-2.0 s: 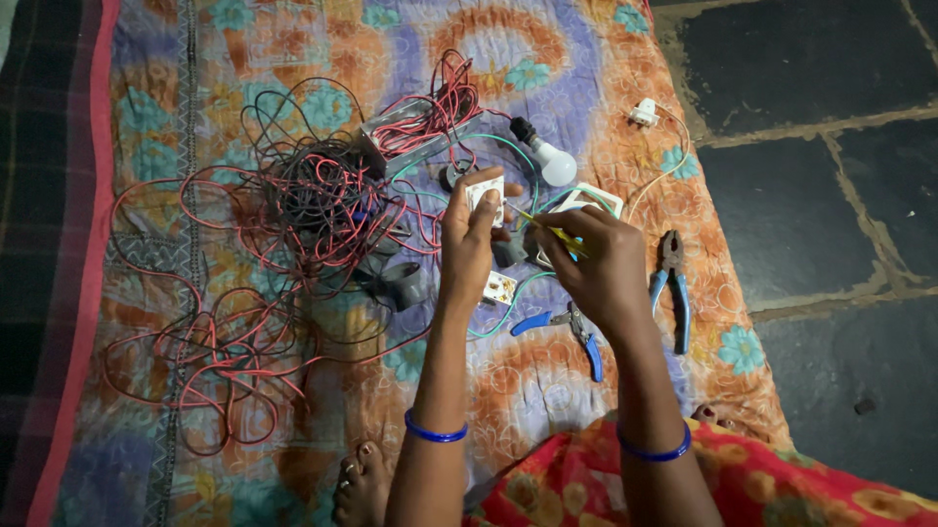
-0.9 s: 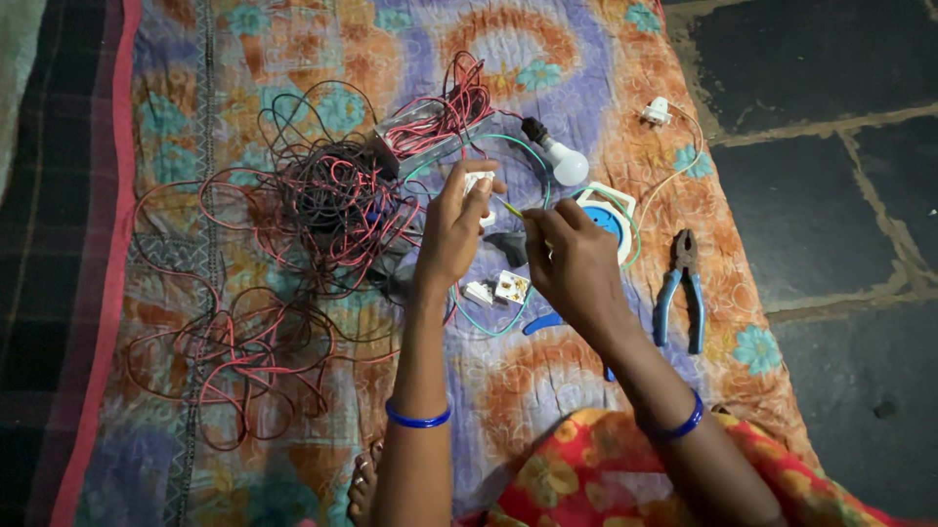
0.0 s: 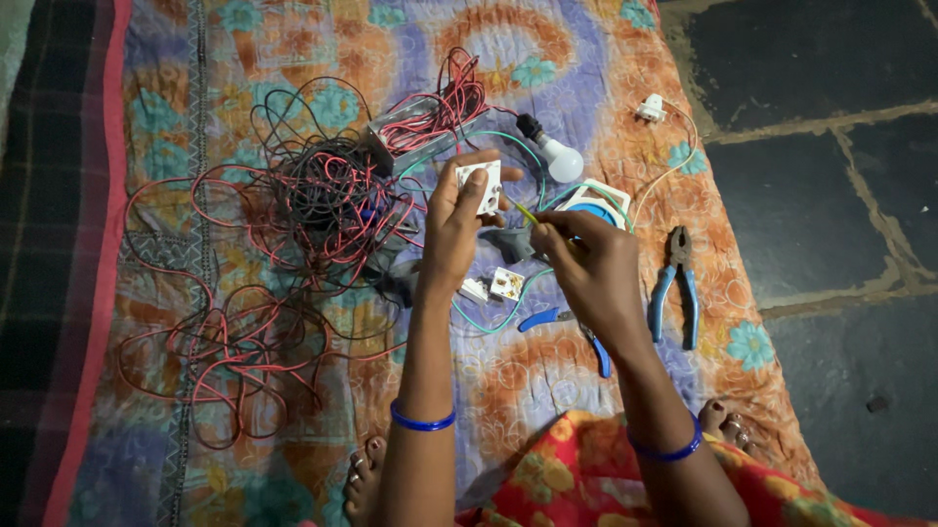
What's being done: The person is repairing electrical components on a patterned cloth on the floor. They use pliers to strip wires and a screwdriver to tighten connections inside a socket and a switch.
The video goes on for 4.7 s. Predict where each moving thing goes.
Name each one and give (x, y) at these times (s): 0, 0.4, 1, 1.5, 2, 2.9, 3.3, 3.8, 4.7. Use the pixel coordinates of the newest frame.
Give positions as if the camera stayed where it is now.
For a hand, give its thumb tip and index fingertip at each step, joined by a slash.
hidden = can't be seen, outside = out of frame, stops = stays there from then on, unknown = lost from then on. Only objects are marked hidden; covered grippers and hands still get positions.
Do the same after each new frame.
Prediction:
white electrical socket: (479, 187) (482, 188) (486, 187) (489, 186) (484, 189) (475, 180) (465, 173) (458, 170) (465, 183)
yellow-green screwdriver: (536, 222) (539, 222) (552, 229) (547, 231) (541, 232) (518, 211) (501, 207) (483, 217) (525, 220)
left hand: (480, 171)/(496, 157) (483, 172)/(500, 159) (494, 175)/(505, 157) (496, 173)/(508, 159) (491, 172)/(503, 163) (486, 167)/(496, 159) (475, 165)/(478, 155) (461, 175)/(455, 168) (473, 162)/(485, 159)
right hand: (543, 229)/(537, 220) (545, 228)/(542, 222) (540, 233)/(542, 220) (535, 236)/(540, 220) (537, 234)/(537, 221) (527, 235)/(518, 210) (525, 243)/(505, 211) (501, 248)/(489, 211) (531, 236)/(531, 216)

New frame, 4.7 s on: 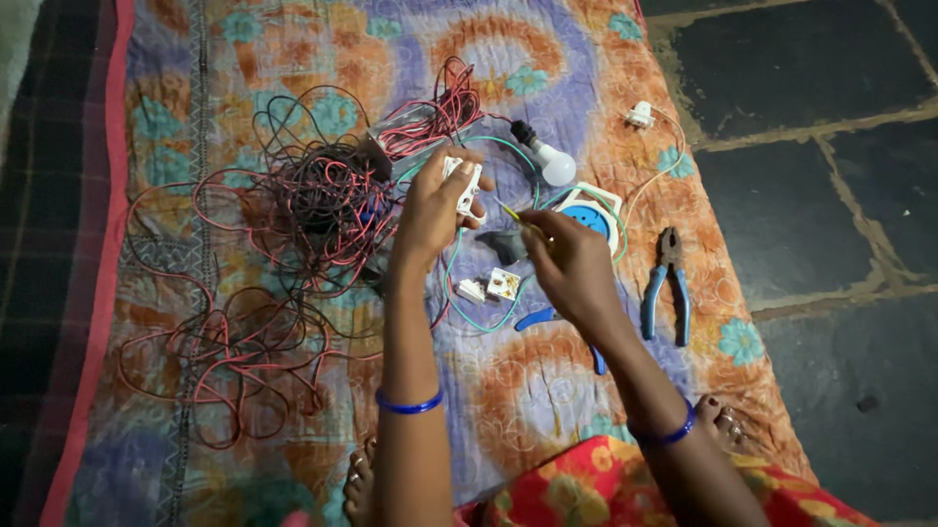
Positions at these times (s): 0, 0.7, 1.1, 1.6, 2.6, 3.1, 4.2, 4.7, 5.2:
white electrical socket: (460, 186) (482, 188) (485, 185) (491, 182) (506, 170) (501, 161) (488, 158) (481, 167) (495, 167)
yellow-green screwdriver: (517, 218) (539, 231) (546, 230) (550, 229) (541, 221) (536, 211) (549, 210) (535, 214) (540, 215)
left hand: (468, 165)/(478, 162) (469, 163)/(502, 156) (481, 168)/(504, 153) (501, 171)/(515, 153) (515, 164)/(525, 149) (515, 159)/(524, 146) (502, 154)/(509, 147) (490, 147)/(503, 142) (504, 152)/(518, 145)
right hand: (524, 233)/(523, 215) (557, 231)/(531, 229) (565, 229)/(537, 231) (570, 230)/(540, 234) (565, 222)/(528, 233) (543, 231)/(542, 214) (539, 212)/(528, 199) (544, 224)/(539, 223) (553, 219)/(539, 233)

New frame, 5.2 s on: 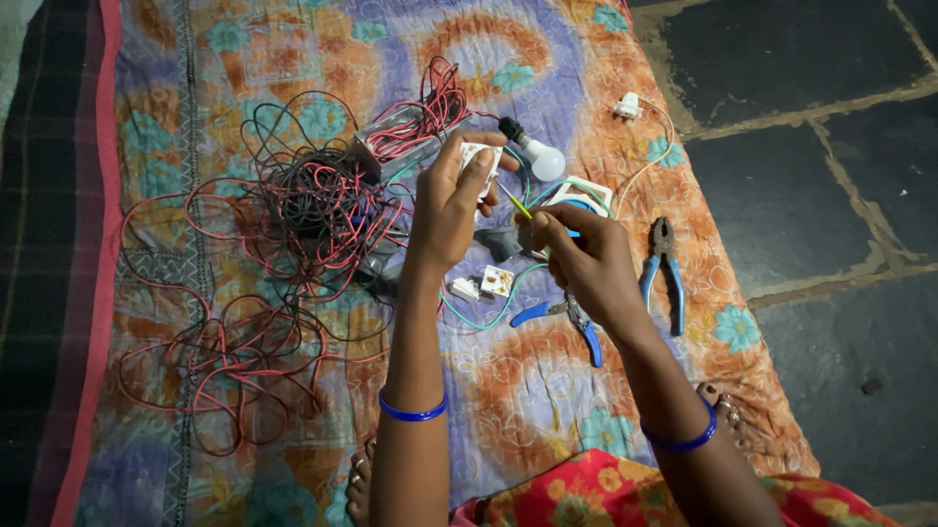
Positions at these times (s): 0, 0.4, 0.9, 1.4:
right hand: (539, 217)/(526, 231) (544, 213)/(527, 229) (547, 210)/(524, 222) (526, 223)/(524, 212)

